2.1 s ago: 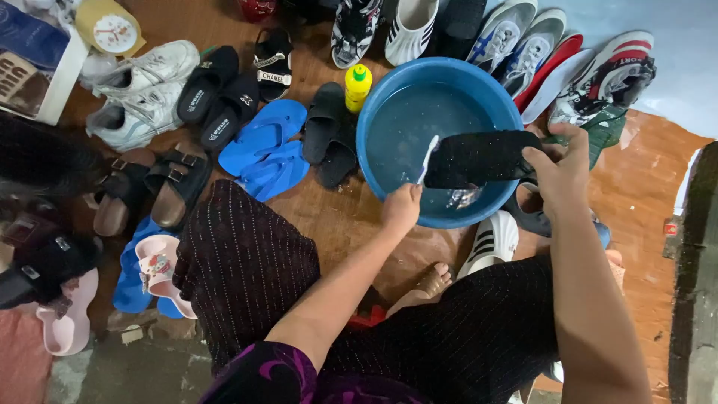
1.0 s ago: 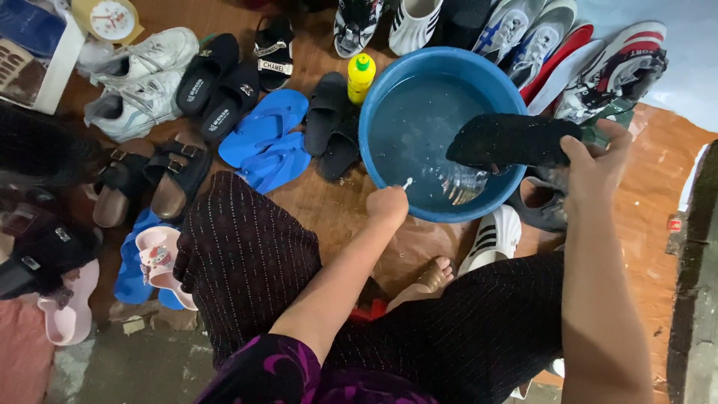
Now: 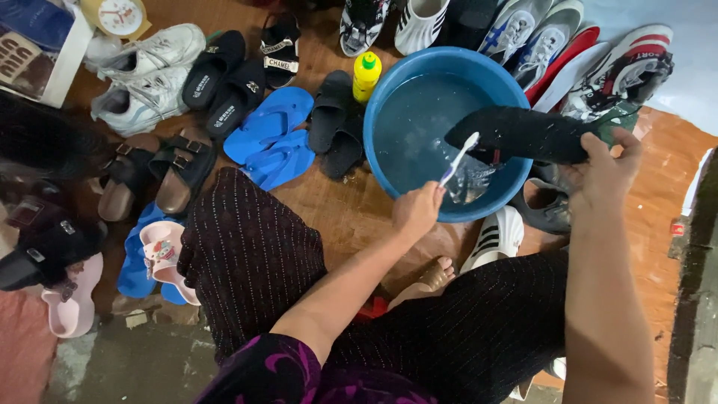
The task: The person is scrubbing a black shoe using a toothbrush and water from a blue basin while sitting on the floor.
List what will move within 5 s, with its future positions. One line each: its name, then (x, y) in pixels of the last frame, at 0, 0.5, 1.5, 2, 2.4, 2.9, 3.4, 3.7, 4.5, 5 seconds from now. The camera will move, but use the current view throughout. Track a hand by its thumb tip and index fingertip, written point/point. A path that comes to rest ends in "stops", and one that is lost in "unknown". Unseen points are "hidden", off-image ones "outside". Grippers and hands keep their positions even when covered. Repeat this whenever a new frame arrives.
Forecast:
black slide sandal: (524, 135) (528, 141) hidden hidden hidden (511, 138) (505, 142) (501, 151) (489, 149) (492, 152)
white and purple toothbrush: (453, 165) (417, 181) (429, 162) (430, 158) (431, 155) (445, 152) (445, 152) (444, 153) (479, 158) (469, 154)
left hand: (442, 187)/(435, 196) (406, 186)/(404, 192) (422, 173)/(429, 182) (397, 190)/(400, 196) (423, 166)/(424, 179) (435, 172)/(433, 176) (435, 172)/(436, 179) (435, 170)/(433, 177) (462, 181)/(460, 186) (453, 180)/(451, 186)

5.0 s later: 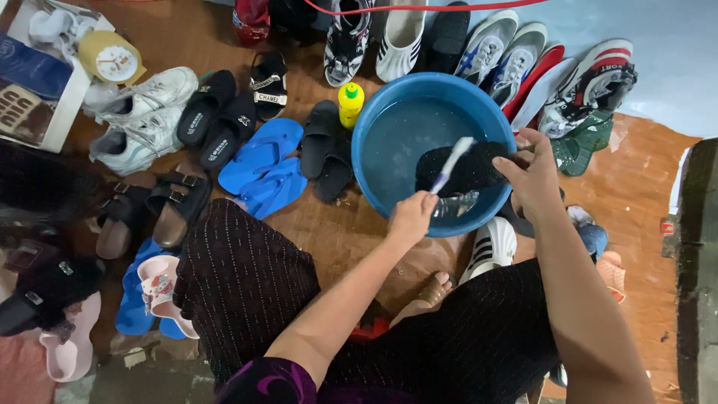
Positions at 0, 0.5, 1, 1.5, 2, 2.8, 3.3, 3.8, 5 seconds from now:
black slide sandal: (467, 167) (464, 165) (464, 166) (476, 155) stops
white and purple toothbrush: (447, 171) (447, 171) (447, 176) (432, 183) (446, 185) (412, 183) (404, 189) (409, 172) (402, 173)
left hand: (434, 197)/(434, 203) (434, 196)/(434, 200) (434, 199)/(435, 204) (427, 205)/(430, 211) (438, 210)/(437, 217) (410, 206)/(413, 212) (399, 201)/(394, 209) (401, 185)/(396, 191) (396, 187)/(403, 196)
right hand: (494, 157)/(520, 131) (490, 156)/(517, 129) (499, 151)/(523, 130) (518, 140)/(545, 127) (515, 141)/(544, 128) (527, 145)/(553, 129) (529, 146)/(559, 127) (525, 151)/(553, 129) (539, 150)/(559, 127)

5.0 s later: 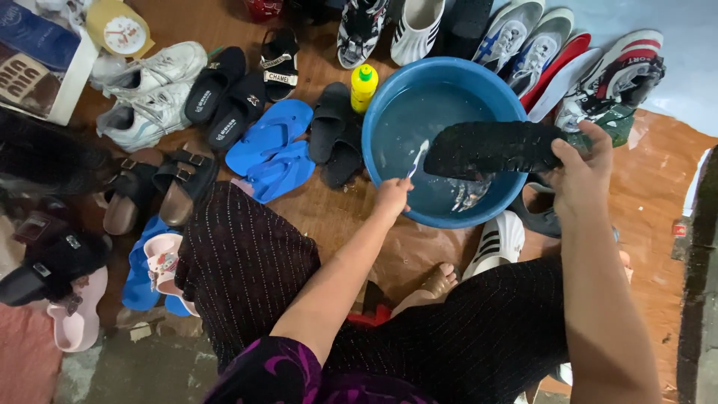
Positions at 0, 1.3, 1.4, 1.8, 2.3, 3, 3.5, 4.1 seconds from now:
white and purple toothbrush: (415, 165) (477, 173) (457, 171) (451, 169) (447, 174) (408, 193) (409, 193) (461, 178)
left hand: (408, 179)/(414, 188) (458, 200)/(464, 205) (443, 196)/(449, 201) (438, 197)/(444, 204) (436, 202)/(440, 208) (408, 204)/(409, 212) (411, 200)/(412, 208) (449, 204)/(455, 207)

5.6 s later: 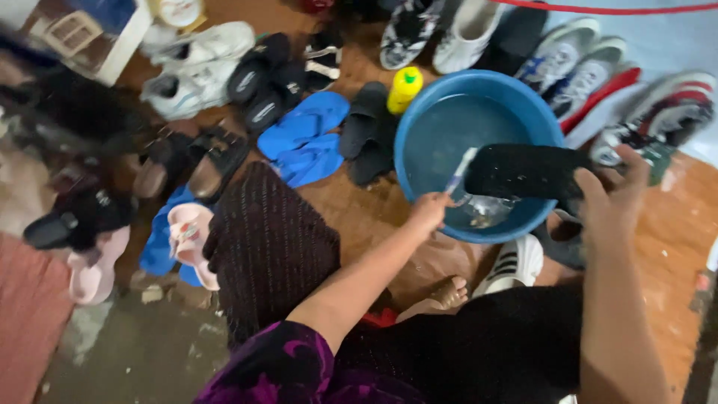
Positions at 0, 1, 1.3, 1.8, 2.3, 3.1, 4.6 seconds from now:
white and purple toothbrush: (457, 178) (431, 194) (483, 169) (499, 178) (506, 181) (465, 185) (471, 182)
left hand: (448, 196)/(454, 207) (431, 196)/(434, 204) (473, 197)/(479, 197) (478, 203)/(490, 209) (483, 205)/(494, 212) (460, 207)/(466, 206) (466, 203)/(470, 204)
right hand: (585, 181)/(621, 150) (586, 178)/(622, 150) (581, 180)/(616, 153) (574, 178)/(609, 151) (581, 177)/(613, 148) (574, 180)/(598, 159) (574, 172)/(614, 150)

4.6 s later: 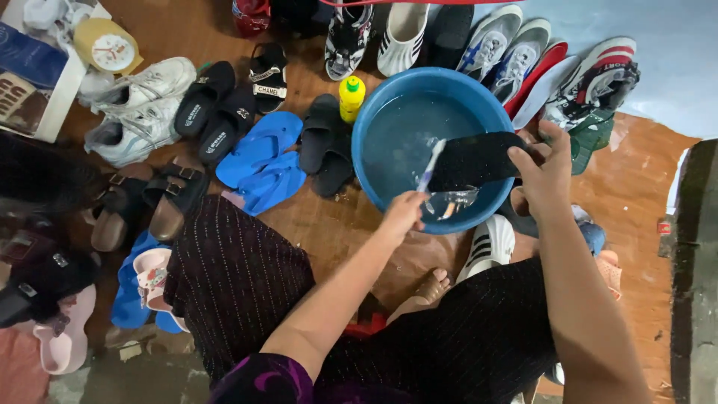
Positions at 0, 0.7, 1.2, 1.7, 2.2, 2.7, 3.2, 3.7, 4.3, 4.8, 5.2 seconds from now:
black slide sandal: (478, 159) (474, 152) (473, 152) (489, 141) (483, 139) (488, 151) (485, 142) (483, 151) (459, 161) (474, 150) (481, 146)
white and purple toothbrush: (427, 174) (476, 171) (459, 177) (448, 174) (425, 176) (403, 191) (416, 168) (408, 174) (437, 170) (459, 170) (455, 168)
left hand: (426, 194)/(431, 195) (458, 201)/(462, 201) (456, 201)/(465, 203) (441, 203)/(450, 206) (420, 200)/(429, 203) (396, 202)/(394, 206) (413, 189)/(416, 192) (405, 194)/(410, 198) (426, 194)/(428, 198) (438, 196)/(447, 195) (433, 192)/(443, 195)
right hand: (512, 148)/(542, 122) (520, 141)/(550, 122) (527, 139)/(552, 122) (531, 143)/(549, 128) (534, 142)/(554, 125) (530, 150)/(556, 123) (540, 147)/(561, 127) (521, 158)/(536, 122) (504, 174)/(490, 155) (512, 168)/(506, 141) (519, 165)/(528, 132)

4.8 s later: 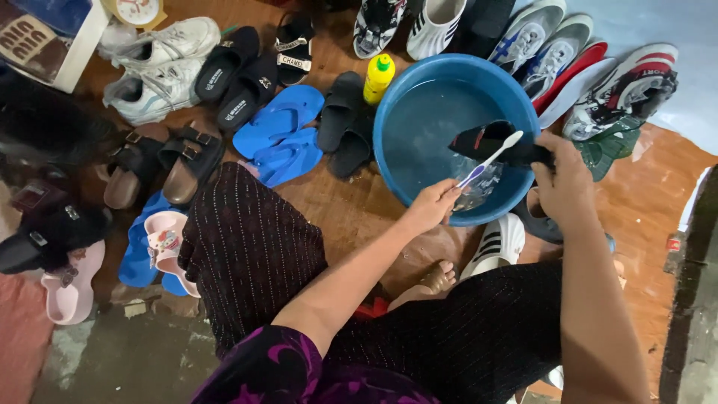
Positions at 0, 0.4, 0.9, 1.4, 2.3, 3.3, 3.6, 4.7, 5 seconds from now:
black slide sandal: (503, 147) (511, 144) (515, 150) (511, 152) (512, 151) (510, 145) (512, 148) (505, 151) (492, 161)
white and purple toothbrush: (482, 166) (478, 164) (415, 180) (449, 150) (447, 150) (499, 164) (483, 155) (440, 148) (433, 163)
left hand: (457, 191)/(466, 190) (452, 186)/(461, 191) (404, 195)/(402, 199) (434, 170)/(435, 171) (432, 171)/(439, 177) (469, 180)/(477, 189) (456, 174)/(465, 181) (427, 169)/(428, 171) (423, 177)/(425, 183)
right hand: (540, 170)/(539, 141) (548, 167)/(564, 134) (547, 171)/(559, 137) (538, 165)/(555, 133) (549, 168)/(568, 134) (542, 169)/(568, 132) (541, 168)/(567, 133) (538, 170)/(547, 139) (530, 182)/(526, 150)

